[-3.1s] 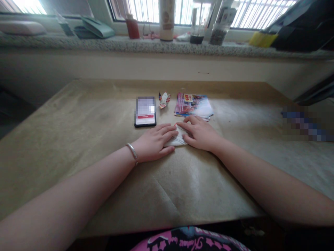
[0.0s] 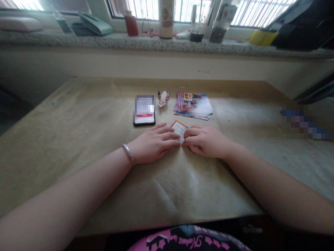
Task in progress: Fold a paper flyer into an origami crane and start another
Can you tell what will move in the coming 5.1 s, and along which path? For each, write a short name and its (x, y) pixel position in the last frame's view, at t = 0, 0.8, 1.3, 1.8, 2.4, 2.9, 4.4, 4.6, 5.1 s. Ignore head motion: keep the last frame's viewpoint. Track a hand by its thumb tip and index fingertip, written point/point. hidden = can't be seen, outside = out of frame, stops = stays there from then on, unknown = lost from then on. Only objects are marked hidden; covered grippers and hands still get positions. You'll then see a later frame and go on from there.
right hand: (190, 144)/(182, 147) (183, 144)/(178, 134) (178, 143)/(174, 135) (179, 143)/(174, 135) (179, 142)/(174, 132) (179, 142)/(174, 132) (187, 143)/(181, 146) (190, 143)/(183, 146) (193, 143)/(187, 145)

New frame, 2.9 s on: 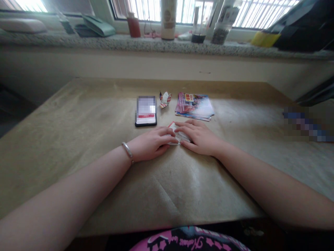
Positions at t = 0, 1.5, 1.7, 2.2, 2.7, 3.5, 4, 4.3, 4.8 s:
right hand: (181, 142)/(176, 133) (189, 144)/(182, 146) (191, 144)/(185, 147) (194, 143)/(188, 146) (200, 144)/(193, 146) (207, 142)/(201, 145) (211, 140)/(205, 144) (212, 141)/(207, 144) (216, 141)/(210, 144)

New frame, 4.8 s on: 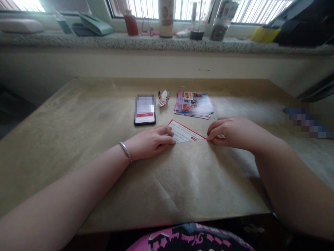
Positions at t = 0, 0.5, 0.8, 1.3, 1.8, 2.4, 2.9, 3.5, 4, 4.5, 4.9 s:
left hand: (168, 145)/(175, 145) (168, 145)/(175, 145) (169, 144)/(175, 145) (168, 145)/(176, 144) (168, 145)/(176, 146) (164, 143)/(173, 145) (164, 142)/(173, 145) (157, 142)/(168, 146) (153, 141)/(161, 146) (148, 141)/(156, 146) (144, 140)/(149, 146)
right hand: (215, 138)/(209, 142) (200, 137)/(193, 139) (189, 144)/(180, 145) stops

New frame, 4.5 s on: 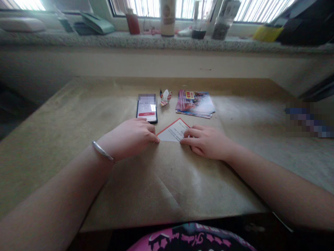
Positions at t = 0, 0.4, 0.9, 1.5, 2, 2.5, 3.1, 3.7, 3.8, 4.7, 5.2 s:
red-bordered printed paper flyer: (178, 132) (179, 132) (179, 132) (179, 130) (178, 129) (178, 129) (177, 125) stops
left hand: (150, 139)/(159, 144) (146, 139)/(151, 145) (144, 139)/(149, 146) (160, 138)/(168, 138) (166, 143)/(175, 140) (152, 139)/(158, 141) (149, 138)/(154, 140) (144, 136)/(151, 141) (143, 136)/(150, 141) (153, 134)/(152, 135) (162, 135)/(161, 128)
right hand: (190, 145)/(182, 144) (191, 145)/(182, 144) (190, 145)/(182, 144) (189, 141)/(182, 140) (189, 140)/(181, 139) (200, 141)/(194, 143) (200, 132)/(194, 134) (209, 131)/(203, 135) (210, 131)/(205, 135) (201, 127)/(199, 126) (193, 129)/(191, 123)

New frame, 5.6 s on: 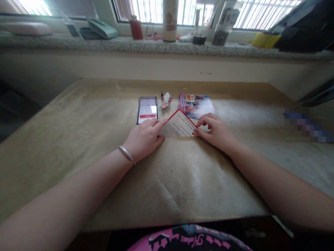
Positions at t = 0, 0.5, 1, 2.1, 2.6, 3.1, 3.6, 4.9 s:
red-bordered printed paper flyer: (179, 126) (178, 124) (179, 128) (176, 130) (174, 130) (174, 129) (173, 128) (172, 128)
left hand: (162, 136)/(166, 121) (162, 130)/(169, 121) (173, 143)/(175, 137) (173, 151)/(172, 148) (170, 142)/(170, 144) (167, 140)/(165, 142) (164, 136)/(161, 140) (165, 145)/(165, 144)
right hand: (197, 130)/(199, 129) (199, 134)/(203, 136) (197, 143)/(198, 145) (196, 143)/(194, 146) (191, 145)/(188, 148) (188, 144)/(185, 143) (188, 142)/(182, 141) (188, 142)/(180, 140)

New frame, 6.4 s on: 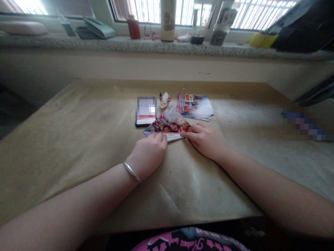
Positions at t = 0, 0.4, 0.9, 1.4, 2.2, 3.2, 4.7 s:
left hand: (161, 143)/(164, 140) (163, 143)/(164, 141) (168, 144)/(167, 140) (172, 146)/(173, 137) stops
right hand: (188, 137)/(181, 136) (187, 136)/(180, 135) (188, 136)/(180, 136) (190, 136)/(187, 136) (191, 138)/(185, 139) (200, 135)/(193, 137) (208, 132)/(202, 135)

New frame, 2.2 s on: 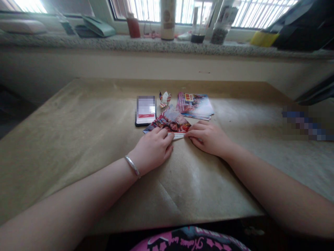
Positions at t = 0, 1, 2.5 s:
right hand: (191, 137)/(185, 138) (200, 134)/(193, 136) (208, 131)/(203, 134)

